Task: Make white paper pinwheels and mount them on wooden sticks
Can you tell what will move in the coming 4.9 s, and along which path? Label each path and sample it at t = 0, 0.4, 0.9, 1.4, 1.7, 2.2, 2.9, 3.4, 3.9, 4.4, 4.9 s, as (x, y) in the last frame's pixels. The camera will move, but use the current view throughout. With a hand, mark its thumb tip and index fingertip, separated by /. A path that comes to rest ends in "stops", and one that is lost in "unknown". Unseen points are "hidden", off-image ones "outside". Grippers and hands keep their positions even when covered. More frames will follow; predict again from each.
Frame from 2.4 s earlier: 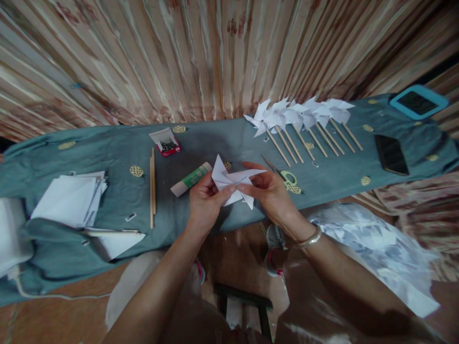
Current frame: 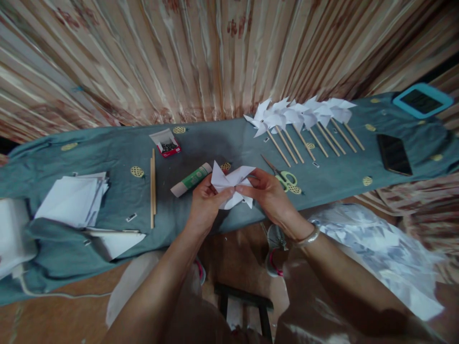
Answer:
white paper pinwheel: (234, 186) (234, 187) (230, 186) (240, 175) (242, 175) (245, 173) (252, 227) (244, 221) (247, 207) (255, 179) (247, 177)
wooden stick: (154, 182) (154, 182) (154, 182) (154, 182) (154, 182) (142, 176) (234, 246) (237, 238) (234, 241) (218, 187) (221, 189)
metal thumbtack: hidden hidden hidden hidden hidden hidden hidden hidden (252, 207) (260, 180) (249, 178)
left hand: (238, 189)/(228, 176) (238, 188)/(228, 175) (235, 187)/(224, 175) (165, 168)/(163, 162) (155, 170)/(151, 162) (146, 163)/(145, 156) (242, 228)/(240, 230) (241, 225)/(240, 237) (240, 225)/(242, 232) (225, 183)/(222, 173) (252, 182)/(244, 176)
right hand: (234, 187)/(237, 175) (234, 189)/(236, 176) (231, 189)/(233, 177) (242, 176)/(243, 167) (245, 177)/(246, 167) (249, 175)/(250, 165) (263, 231)/(257, 210) (254, 228)/(246, 202) (253, 204)/(253, 194) (259, 178)/(259, 171) (251, 177)/(251, 170)

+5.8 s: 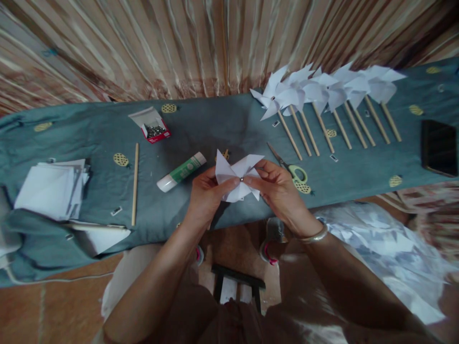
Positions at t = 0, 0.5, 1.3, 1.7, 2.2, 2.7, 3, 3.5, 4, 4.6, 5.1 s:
white paper pinwheel: (240, 178) (239, 178) (238, 179) (235, 177) (232, 175) (232, 175) (229, 171) (240, 177) (249, 175) (248, 183) (248, 184)
left hand: (244, 180)/(236, 173) (244, 181)/(236, 173) (244, 183)/(236, 172) (242, 181)/(234, 171) (239, 179)/(232, 171) (240, 180)/(233, 171) (231, 176)/(226, 166) (245, 181)/(237, 171) (223, 168)/(220, 150) (239, 187)/(239, 188) (242, 185)/(240, 188)
right hand: (242, 179)/(245, 166) (242, 179)/(245, 165) (240, 180)/(241, 166) (238, 180)/(248, 164) (248, 179)/(242, 173) (240, 186)/(239, 187) (259, 173)/(258, 174) (246, 182)/(250, 158) (251, 176)/(253, 163) (251, 184)/(251, 168) (248, 185)/(249, 169)

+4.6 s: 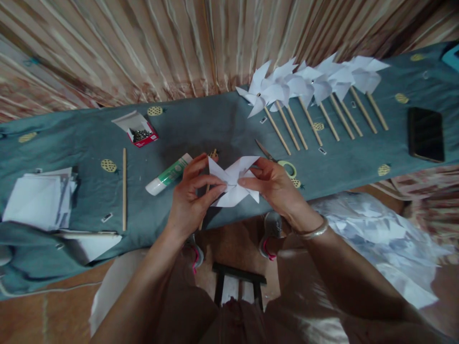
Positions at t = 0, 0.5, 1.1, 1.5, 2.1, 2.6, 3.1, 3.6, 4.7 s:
white paper pinwheel: (235, 182) (234, 183) (232, 183) (233, 183) (232, 183) (234, 177) (231, 179) (229, 182) (219, 160)
left hand: (226, 186)/(226, 187) (229, 184)/(228, 188) (230, 182)/(226, 188) (230, 183)/(226, 188) (229, 184)/(225, 188) (231, 183)/(207, 154) (235, 184)/(229, 180) (232, 186)/(227, 182) (224, 166)/(217, 166)
right hand: (236, 183)/(237, 166) (233, 184)/(236, 168) (231, 185)/(233, 169) (230, 185)/(233, 168) (230, 186)/(233, 169) (233, 178)/(237, 164) (230, 181)/(235, 166) (229, 183)/(234, 169) (257, 169)/(252, 176)

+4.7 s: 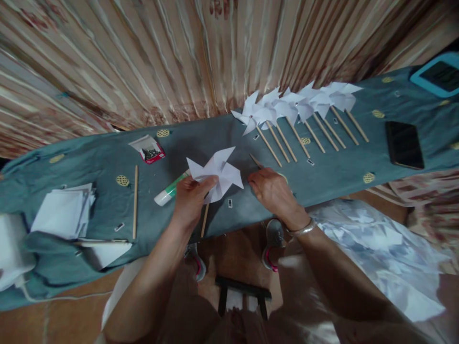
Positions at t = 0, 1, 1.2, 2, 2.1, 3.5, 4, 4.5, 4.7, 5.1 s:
white paper pinwheel: (217, 174) (211, 175) (212, 174) (224, 183) (223, 183) (221, 186) (223, 185) (226, 184) (228, 185) (231, 185)
left hand: (220, 179)/(215, 178) (215, 178)/(213, 175) (216, 178)/(214, 174) (235, 185)/(230, 184) (234, 186)/(229, 186) (235, 190)/(230, 186) (235, 190)/(229, 185) (234, 189)/(229, 184) (236, 189)/(230, 184) (236, 189)/(231, 187)
right hand: (252, 180)/(248, 186) (239, 193)/(236, 198) (245, 192)/(240, 198) (233, 191)/(233, 192) (233, 191)/(233, 192) (229, 191)/(232, 191) (229, 189)/(234, 191) (231, 189)/(240, 167) stops

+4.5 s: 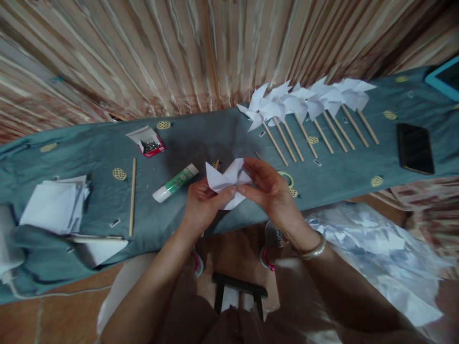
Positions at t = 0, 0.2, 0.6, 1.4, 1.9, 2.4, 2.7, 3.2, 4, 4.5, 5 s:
white paper pinwheel: (231, 183) (233, 184) (236, 184) (237, 185) (237, 184) (236, 183) (237, 183) (238, 188) (255, 187) (244, 197) (240, 206)
wooden stick: (210, 198) (210, 198) (210, 198) hidden hidden hidden hidden hidden (209, 201) (218, 197) (218, 211)
left hand: (240, 189)/(234, 182) (242, 189)/(235, 183) (242, 188)/(236, 186) (237, 186)/(235, 184) (238, 185)/(235, 183) (240, 185)/(233, 179) (242, 187)/(234, 180) (244, 194)/(236, 186) (216, 183)/(215, 178) (228, 191)/(225, 187) (232, 209)/(227, 209)
right hand: (236, 189)/(246, 165) (238, 188)/(247, 160) (238, 188)/(246, 162) (236, 185)/(246, 164) (237, 186)/(245, 165) (237, 187)/(245, 167) (238, 186)/(243, 169) (238, 192)/(242, 179) (257, 192)/(261, 177) (248, 197)/(254, 181) (250, 206)/(252, 185)

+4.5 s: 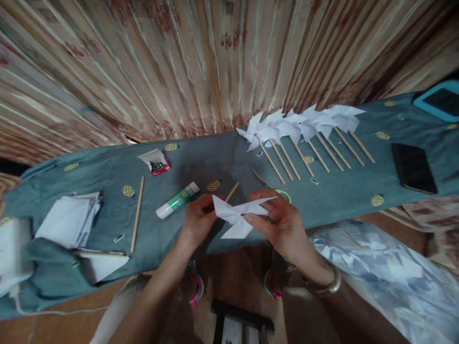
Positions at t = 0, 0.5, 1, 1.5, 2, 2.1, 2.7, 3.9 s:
white paper pinwheel: (240, 215) (236, 224) (240, 224) (239, 223) (243, 210) (243, 211) (226, 238) (221, 240)
wooden stick: (217, 214) (216, 229) (220, 230) (221, 234) (220, 247) (221, 251) (210, 292) (227, 299)
metal thumbtack: hidden hidden hidden hidden (245, 209) (245, 209) (227, 238) hidden
left hand: (227, 208)/(225, 204) (229, 227)/(225, 226) (230, 229)/(226, 226) (232, 229)/(227, 224) (238, 232)/(235, 229) (240, 237)/(235, 232) (223, 268)/(221, 258) (229, 276)/(230, 268)
right hand: (244, 216)/(250, 200) (245, 225)/(245, 206) (249, 222)/(247, 204) (249, 220)/(251, 200) (246, 209)/(250, 198) (244, 211)/(246, 200) (226, 241)/(228, 225) (227, 238)/(223, 227)

